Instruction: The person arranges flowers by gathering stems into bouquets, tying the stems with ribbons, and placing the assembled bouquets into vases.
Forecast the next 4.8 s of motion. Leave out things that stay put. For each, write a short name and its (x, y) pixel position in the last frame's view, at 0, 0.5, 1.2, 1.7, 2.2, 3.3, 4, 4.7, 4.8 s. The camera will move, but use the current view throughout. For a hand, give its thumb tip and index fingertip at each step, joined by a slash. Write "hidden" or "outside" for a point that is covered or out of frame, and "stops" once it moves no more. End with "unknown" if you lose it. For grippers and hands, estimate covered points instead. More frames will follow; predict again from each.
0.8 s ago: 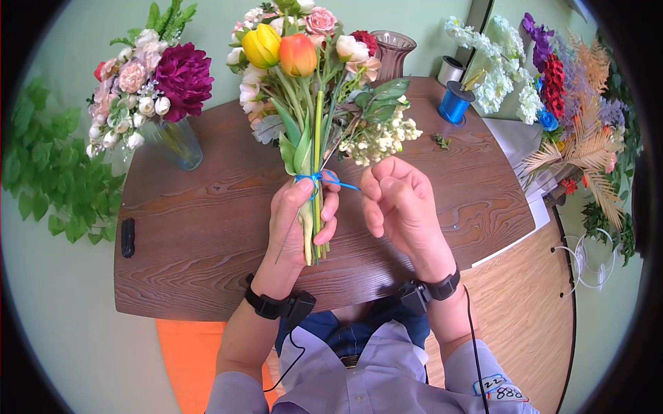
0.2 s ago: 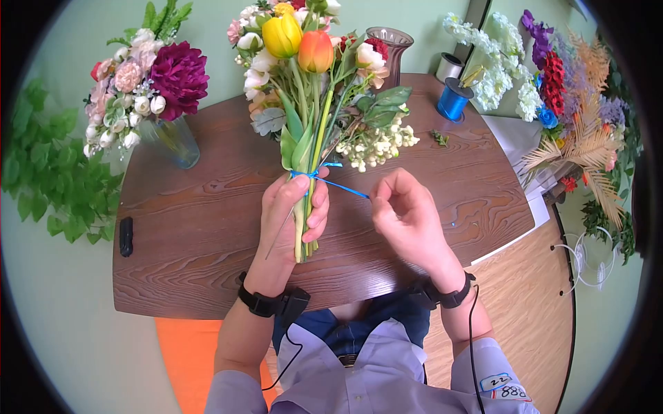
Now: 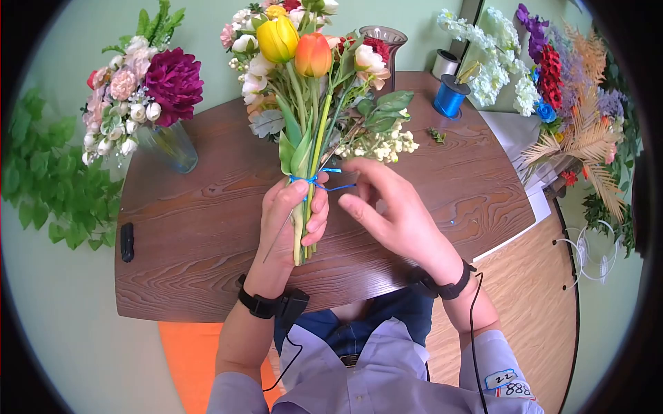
mixed bouquet with tulips and white blooms: (308, 103) (307, 102) (307, 105) (305, 104) (306, 103) (308, 104) (378, 117) (423, 66) (426, 48)
blue ribbon piece: (313, 180) (309, 182) (308, 181) (306, 180) (304, 180) (334, 203) hidden hidden hidden
left hand: (299, 180)/(322, 177) (292, 180)/(322, 180) (286, 178)/(321, 175) (283, 183)/(318, 174) (283, 185)/(317, 172) (348, 209)/(348, 204) (348, 201)/(322, 153) (362, 176)/(355, 147) (368, 161)/(359, 129)
right hand: (349, 202)/(361, 189) (351, 197)/(371, 204) (360, 198)/(378, 208) (359, 199)/(376, 210) (357, 201)/(375, 211) (358, 191)/(350, 174) (349, 196)/(346, 157) (374, 137)/(375, 117) (377, 120)/(380, 107)

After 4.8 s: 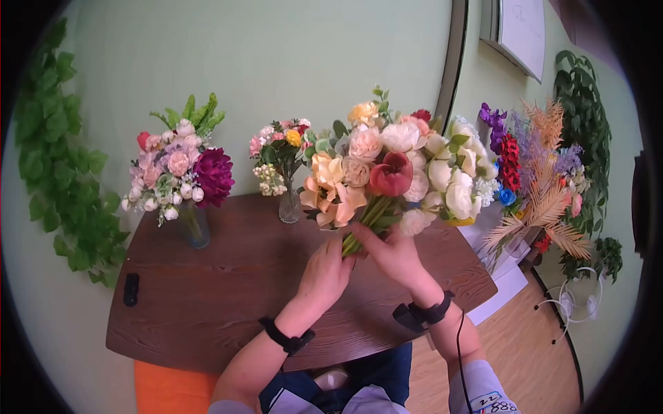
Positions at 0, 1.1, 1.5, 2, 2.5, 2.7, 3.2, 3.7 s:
mixed bouquet with tulips and white blooms: (392, 181) (355, 97) (353, 94) (367, 108) (368, 146) (368, 149) (374, 151) (375, 151)
left hand: (351, 257)/(346, 235) (330, 270)/(330, 262) unknown
right hand: (358, 231)/(360, 222) (357, 129)/(367, 127) (352, 128)/(364, 129) (361, 141)/(370, 144) (364, 161)/(368, 148) (368, 169)/(371, 156) (368, 173)/(382, 156) (375, 174)/(394, 157)

